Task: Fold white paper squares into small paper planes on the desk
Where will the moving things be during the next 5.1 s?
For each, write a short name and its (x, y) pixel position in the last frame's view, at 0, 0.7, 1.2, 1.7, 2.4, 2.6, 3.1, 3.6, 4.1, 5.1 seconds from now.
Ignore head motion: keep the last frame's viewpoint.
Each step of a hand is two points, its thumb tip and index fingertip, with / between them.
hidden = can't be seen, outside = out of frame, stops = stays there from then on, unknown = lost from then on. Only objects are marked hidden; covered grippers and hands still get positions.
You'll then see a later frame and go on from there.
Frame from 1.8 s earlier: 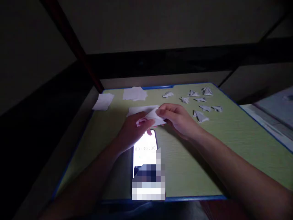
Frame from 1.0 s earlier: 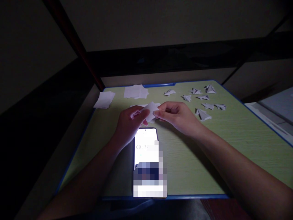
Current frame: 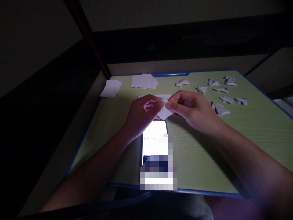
left hand: (164, 103)/(163, 106) (164, 104)/(161, 107) (160, 99)/(157, 105) (163, 101)/(161, 106) (164, 100)/(162, 103) (162, 100)/(162, 105) (163, 102)/(160, 106) (161, 100)/(161, 104) stops
right hand: (161, 103)/(169, 108) (162, 104)/(168, 108) (161, 105)/(166, 109) (166, 97)/(171, 105) (166, 102)/(169, 106) (165, 102)/(169, 109) (165, 104)/(165, 102) (165, 107)/(162, 102) (163, 106)/(163, 101) (164, 105)/(163, 103)

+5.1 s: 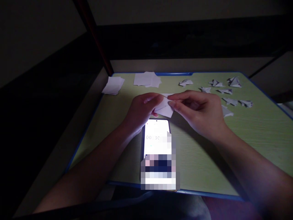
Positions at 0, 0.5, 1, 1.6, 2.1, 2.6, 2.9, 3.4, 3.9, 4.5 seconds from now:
partly folded white paper square: (165, 107) (165, 107) (165, 107) (169, 100) (169, 100) (170, 102) (170, 104) (168, 105) (167, 107) (165, 104)
left hand: (164, 96)/(165, 102) (166, 96)/(165, 100) (166, 96)/(165, 101) (169, 102)/(169, 101) (169, 101)/(168, 100) (168, 104)/(165, 108) (168, 104)/(167, 104) (169, 103)/(167, 106) (167, 104)/(165, 111) (166, 105)/(164, 111)
right hand: (168, 103)/(166, 101) (167, 102)/(166, 99) (167, 103)/(168, 100) (174, 97)/(174, 93) (173, 97)/(174, 94) (176, 94)/(177, 97) (174, 97)/(175, 98) (170, 99)/(174, 104) (169, 103)/(174, 109) (169, 99)/(175, 105)

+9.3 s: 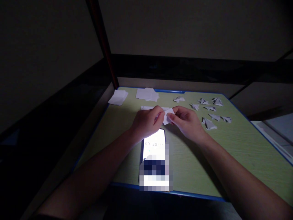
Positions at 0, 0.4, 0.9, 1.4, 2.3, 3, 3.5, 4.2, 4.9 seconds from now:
partly folded white paper square: (168, 116) (166, 116) (166, 120) (165, 122) (168, 123) (168, 125) (167, 124) (162, 116) (164, 115)
left hand: (162, 114)/(161, 118) (161, 114)/(159, 119) (163, 117)/(163, 120) (164, 117)/(162, 121) (164, 120)/(162, 126) (165, 120)/(163, 127) (165, 119)/(162, 126) (159, 111)/(157, 118) (162, 117)/(159, 121)
right hand: (167, 115)/(169, 118) (166, 116)/(167, 118) (164, 119)/(166, 122) (166, 116)/(167, 119) (166, 116)/(169, 119) (167, 118)/(169, 123) (167, 117)/(170, 123) (163, 118)/(167, 126) (166, 115)/(167, 119)

